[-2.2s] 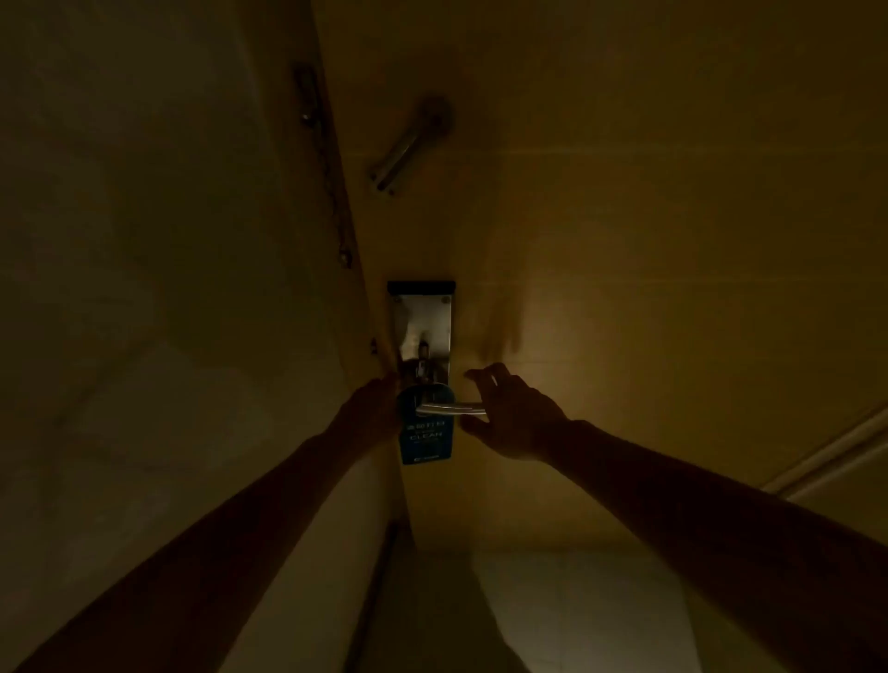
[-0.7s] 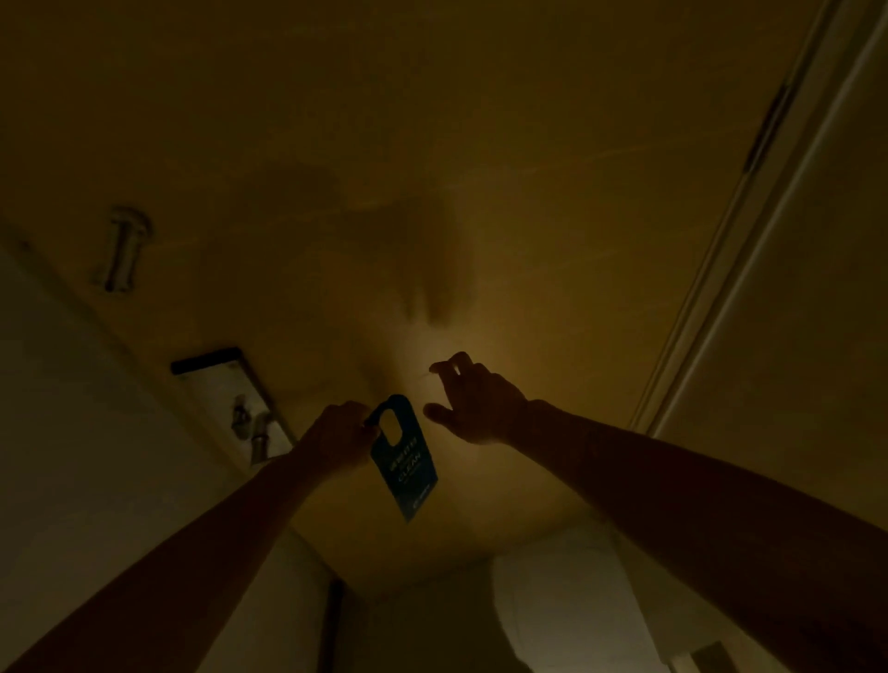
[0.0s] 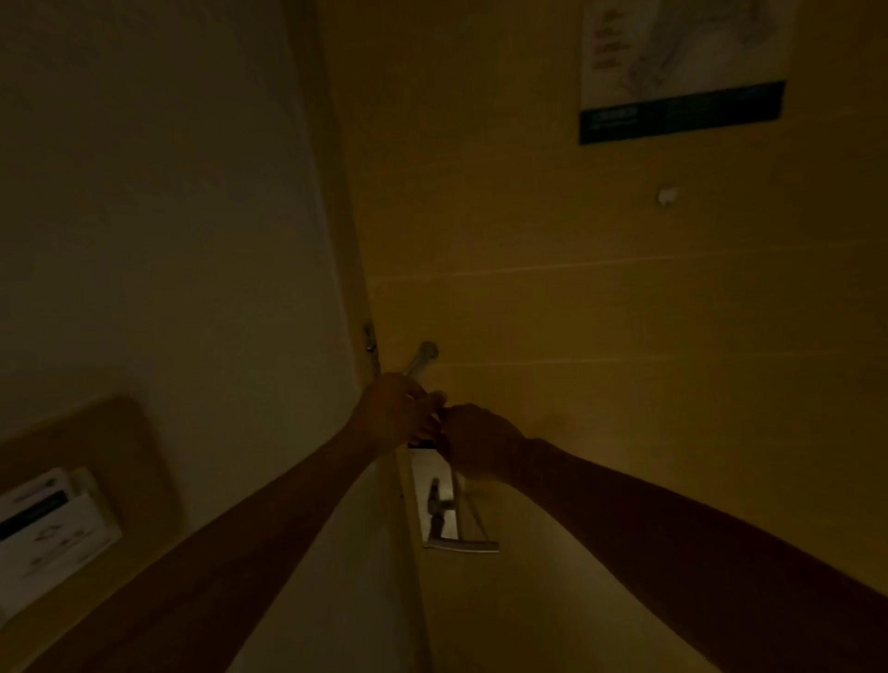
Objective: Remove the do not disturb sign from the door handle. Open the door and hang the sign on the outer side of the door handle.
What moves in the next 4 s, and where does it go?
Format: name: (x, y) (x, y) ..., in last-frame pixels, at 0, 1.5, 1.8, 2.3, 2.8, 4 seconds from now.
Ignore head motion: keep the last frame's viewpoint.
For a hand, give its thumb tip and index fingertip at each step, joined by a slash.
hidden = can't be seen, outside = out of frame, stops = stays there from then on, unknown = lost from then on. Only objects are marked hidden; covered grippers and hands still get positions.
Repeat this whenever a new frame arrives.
teal and yellow door hanger sign: hidden (365, 588) (346, 605) outside outside outside
wooden door with metal lever handles: (624, 333) (524, 415) (529, 440) (542, 485) (647, 582) outside
left hand: (441, 393)/(434, 413) (355, 553)/(354, 559) (336, 569)/(344, 572) (293, 653)/(304, 658) outside outside
right hand: (439, 438)/(444, 433) (440, 562)/(450, 531) (436, 579)/(449, 544) outside/(458, 642) outside unknown

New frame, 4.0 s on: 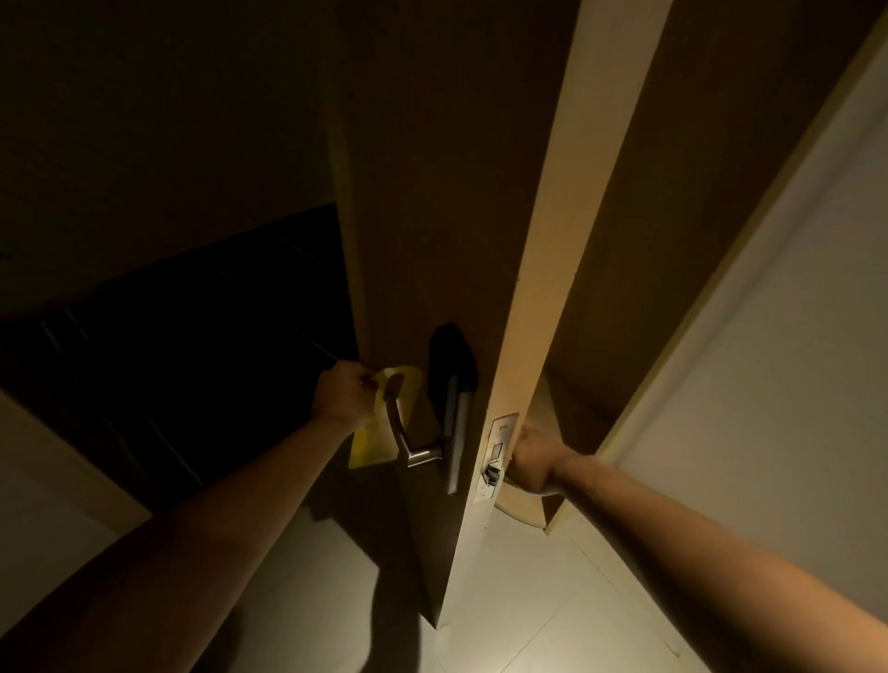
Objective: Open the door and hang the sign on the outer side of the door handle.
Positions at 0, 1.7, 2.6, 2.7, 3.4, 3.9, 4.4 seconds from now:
teal and yellow door hanger sign: (379, 420) (349, 433) (295, 448) (285, 458) (356, 431) (369, 437) (379, 540)
wooden door with metal lever handles: (465, 264) (433, 271) (440, 264) (439, 265) (445, 268) (460, 268) (427, 277)
left hand: (375, 385)/(380, 383) (331, 396)/(332, 388) (301, 371)/(311, 361) (315, 359)/(318, 367) (362, 392)/(363, 390) (374, 415)/(384, 409) (387, 475)/(390, 484)
right hand: (490, 461)/(486, 439) (459, 473)/(447, 433) (457, 471)/(455, 443) (457, 470)/(455, 440) (461, 467)/(458, 439) (481, 465)/(477, 444) (462, 469)/(453, 429)

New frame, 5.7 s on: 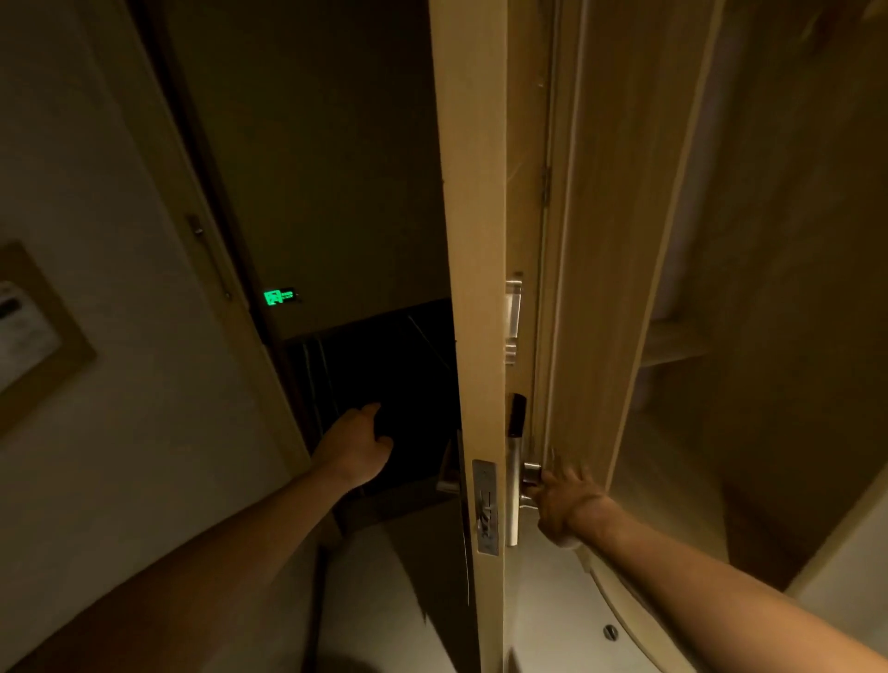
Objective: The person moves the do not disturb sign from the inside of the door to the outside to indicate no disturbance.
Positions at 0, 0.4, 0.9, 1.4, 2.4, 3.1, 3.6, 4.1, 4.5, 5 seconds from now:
wooden door with metal lever handles: (497, 298) (477, 296) (498, 306) (582, 304) (660, 347) (680, 354) (646, 332) (574, 307) (478, 280) (423, 267)
left hand: (389, 433)/(382, 397) (349, 443)/(336, 413) (421, 437)/(431, 437) (502, 469)/(497, 482) (639, 522)/(673, 474) (666, 533)/(693, 477) (621, 542)/(628, 481) (491, 450)/(493, 402) (382, 416)/(373, 371) (308, 382)/(291, 336)
right hand: (551, 521)/(523, 482) (504, 497)/(491, 478) (534, 508)/(522, 484) (608, 552)/(614, 485) (761, 499)/(795, 490) (785, 503)/(824, 493) (740, 534)/(726, 501) (609, 465)/(610, 476) (491, 442)/(513, 451) (383, 392)/(382, 386)

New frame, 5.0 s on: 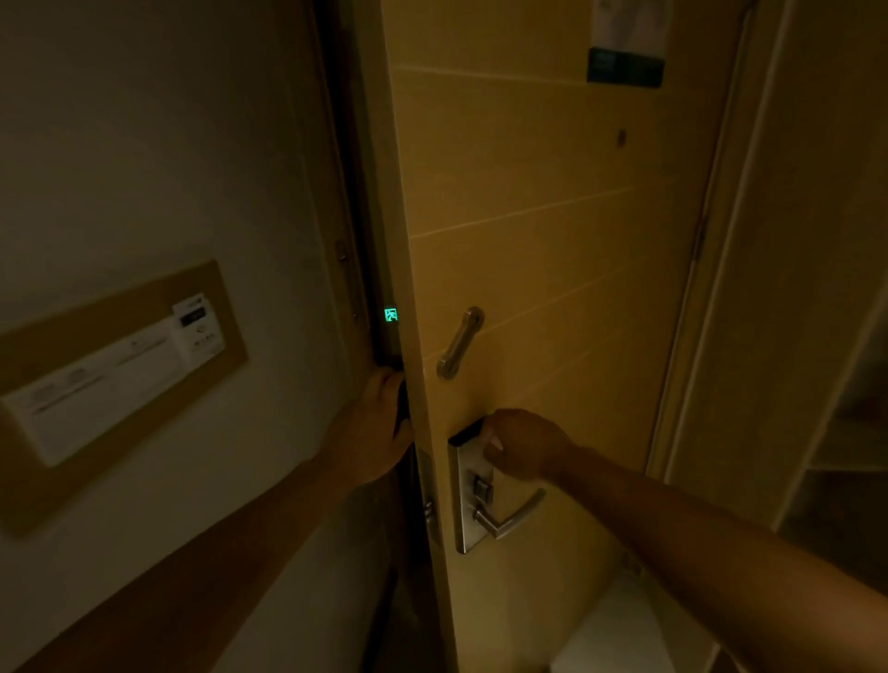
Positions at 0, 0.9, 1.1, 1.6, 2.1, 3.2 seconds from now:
wooden door with metal lever handles: (548, 319) (501, 289) (486, 272) (473, 295) (463, 293) (464, 294)
left hand: (414, 422)/(406, 372) (378, 350)/(353, 311) (378, 333)/(348, 298) (379, 361)/(373, 327) (392, 346)/(377, 320) (383, 341)/(380, 312)
right hand: (485, 446)/(484, 437) (433, 394)/(427, 381) (422, 386)/(417, 383) (416, 403)/(416, 397) (413, 399)/(410, 380) (415, 393)/(412, 376)

